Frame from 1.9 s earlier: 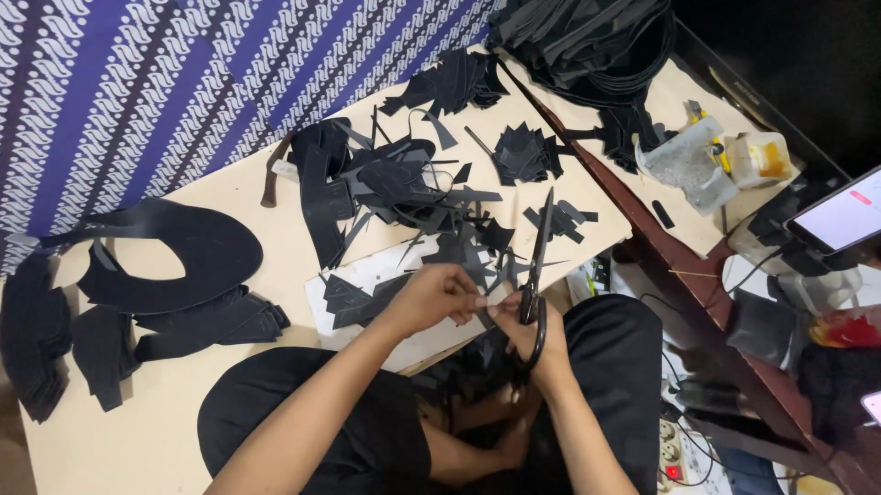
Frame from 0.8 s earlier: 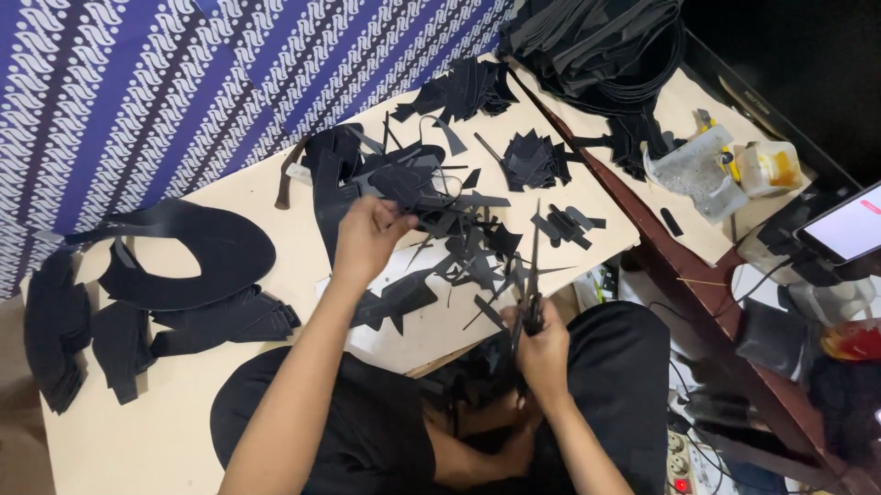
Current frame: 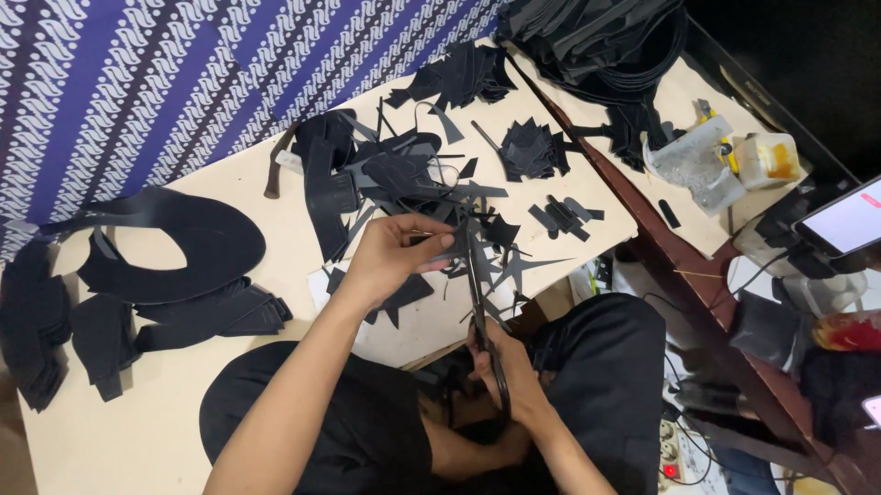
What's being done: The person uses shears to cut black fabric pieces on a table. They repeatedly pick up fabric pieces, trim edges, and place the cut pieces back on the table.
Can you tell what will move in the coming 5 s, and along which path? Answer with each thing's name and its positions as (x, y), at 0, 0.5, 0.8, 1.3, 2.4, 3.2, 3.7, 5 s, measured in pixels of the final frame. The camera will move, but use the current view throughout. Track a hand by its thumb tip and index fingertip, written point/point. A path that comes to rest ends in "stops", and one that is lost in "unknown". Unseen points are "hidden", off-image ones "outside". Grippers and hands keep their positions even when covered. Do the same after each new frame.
large black-handled shears: (479, 308) (479, 303) (481, 303) (482, 310) (497, 305) (485, 304) (486, 303) (497, 299)
small black fabric piece: (457, 241) (458, 242) (461, 242) (465, 246) (458, 218) (470, 237) (471, 240) (486, 256)
left hand: (449, 239)/(454, 236) (455, 241)/(458, 236) (457, 241)/(459, 235) (458, 242)/(461, 238) (454, 233)/(455, 220) (468, 250)/(468, 223) (470, 252)/(470, 222) (485, 273)/(486, 233)
right hand: (481, 354)/(463, 339) (482, 350)/(474, 354) (483, 352)/(475, 357) (471, 347)/(482, 369) (490, 334)/(474, 325) (486, 339)/(461, 320) (486, 339)/(478, 349) (497, 326)/(488, 349)

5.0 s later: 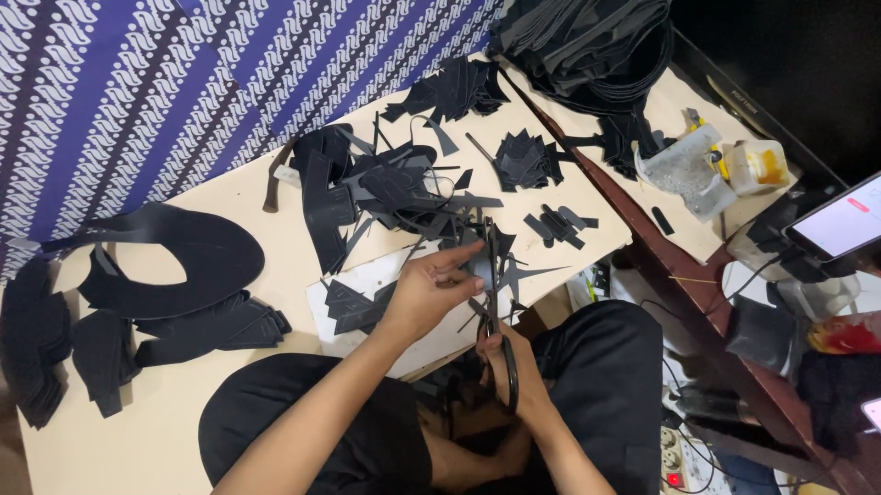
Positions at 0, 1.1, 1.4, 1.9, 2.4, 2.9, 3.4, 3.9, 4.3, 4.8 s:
large black-handled shears: (493, 308) (490, 310) (489, 309) (487, 310) (487, 314) (477, 314) stops
small black fabric piece: (480, 265) (474, 278) (472, 270) (465, 252) (454, 244) (464, 248) stops
left hand: (480, 282)/(480, 243) (473, 263)/(468, 277) (470, 258)/(467, 267) (464, 250)/(464, 261) (459, 243)/(438, 231) (463, 263)/(456, 256) (459, 258)/(452, 248) (459, 258)/(455, 237) (460, 259)/(457, 237) (466, 265)/(459, 237)
right hand: (492, 335)/(485, 358) (496, 342)/(478, 361) (494, 341)/(476, 361) (493, 345)/(480, 369) (495, 349)/(479, 377) (474, 346)/(466, 367) (480, 348)/(472, 371) (478, 351)/(478, 375) (474, 348)/(485, 376) (476, 344)/(482, 372)

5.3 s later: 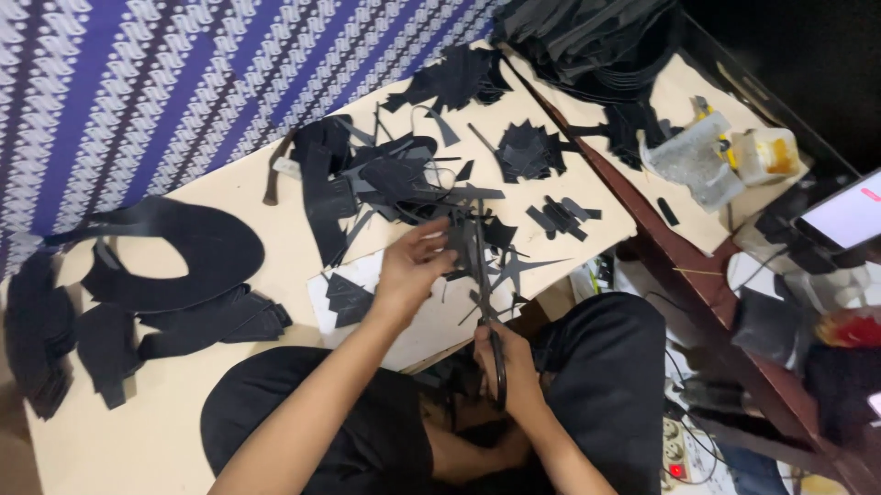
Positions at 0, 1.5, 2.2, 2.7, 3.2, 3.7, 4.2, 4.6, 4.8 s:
large black-handled shears: (486, 302) (517, 290) (517, 301) (512, 303) (535, 260) (513, 263) (468, 300) stops
angular black fabric piece: (357, 303) (357, 303) (357, 303) (390, 305) (500, 273) (481, 252) (452, 228) (463, 225) (468, 226)
left hand: (454, 253)/(448, 220) (390, 247)/(387, 243) (400, 289)/(386, 256) (405, 291)/(400, 280) (465, 268)/(447, 247) (456, 242)/(446, 222) (443, 239)/(438, 220) stops
right hand: (479, 324)/(484, 358) (495, 320)/(511, 323) (492, 327)/(508, 333) (489, 333)/(505, 333) (485, 268)/(512, 268) (503, 280)/(485, 284) (461, 324)/(454, 329) (472, 338)/(458, 341) (470, 334)/(474, 351)

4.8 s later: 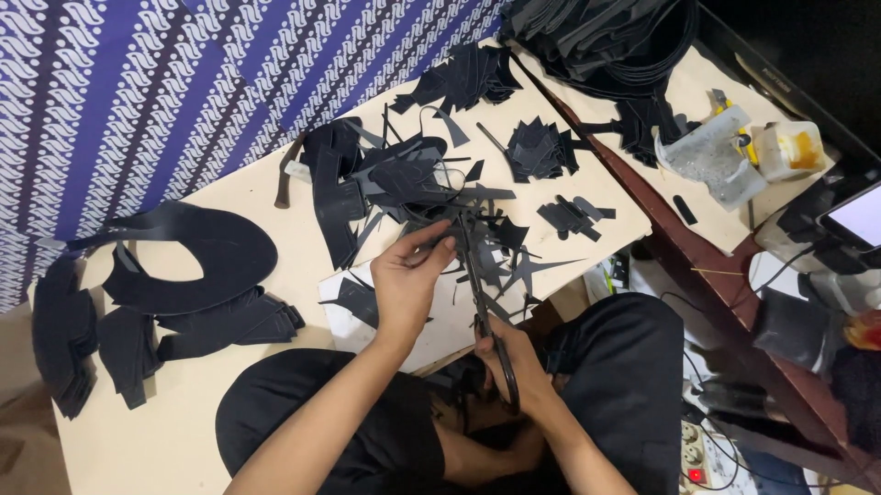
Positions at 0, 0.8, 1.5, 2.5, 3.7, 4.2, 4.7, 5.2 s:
large black-handled shears: (480, 305) (479, 315) (480, 317) (482, 316) (484, 312) (480, 313) (481, 317) (525, 277)
angular black fabric piece: (461, 239) (447, 249) (450, 252) (455, 247) (448, 245) (457, 251) (453, 253) (458, 323)
left hand: (451, 240)/(447, 224) (447, 252)/(441, 233) (454, 258)/(454, 222) (456, 247)/(453, 215) (439, 238)/(440, 255) (455, 255)/(443, 273) (455, 255)/(446, 273) (468, 360)/(462, 339)
right hand: (479, 337)/(484, 353) (491, 356)/(463, 354) (490, 351)/(471, 357) (487, 357)/(484, 373) (490, 358)/(480, 354) (483, 357)/(481, 359) (475, 347)/(493, 369) (477, 336)/(490, 321)

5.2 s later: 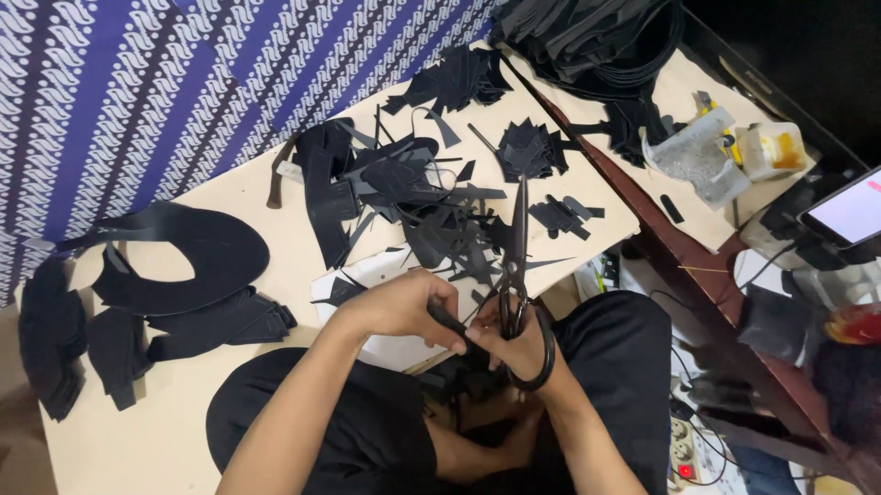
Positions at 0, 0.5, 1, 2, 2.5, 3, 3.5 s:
large black-handled shears: (515, 275) (552, 271) (493, 304) (471, 311) (472, 316) (480, 305) (481, 307)
angular black fabric piece: (449, 320) (487, 262) (447, 237) (445, 238) (440, 233) (458, 247) (460, 248)
left hand: (459, 357)/(452, 336) (477, 280)/(471, 252) (441, 247)/(440, 219) (444, 248)/(443, 221) (446, 251)/(434, 206) (462, 260)/(457, 226) (462, 261)/(457, 229)
right hand: (467, 333)/(481, 319) (493, 290)/(508, 292) (489, 328)/(467, 317) (473, 347)/(476, 361) (469, 350)/(484, 368) (483, 345)/(463, 343) (481, 342)/(482, 361)

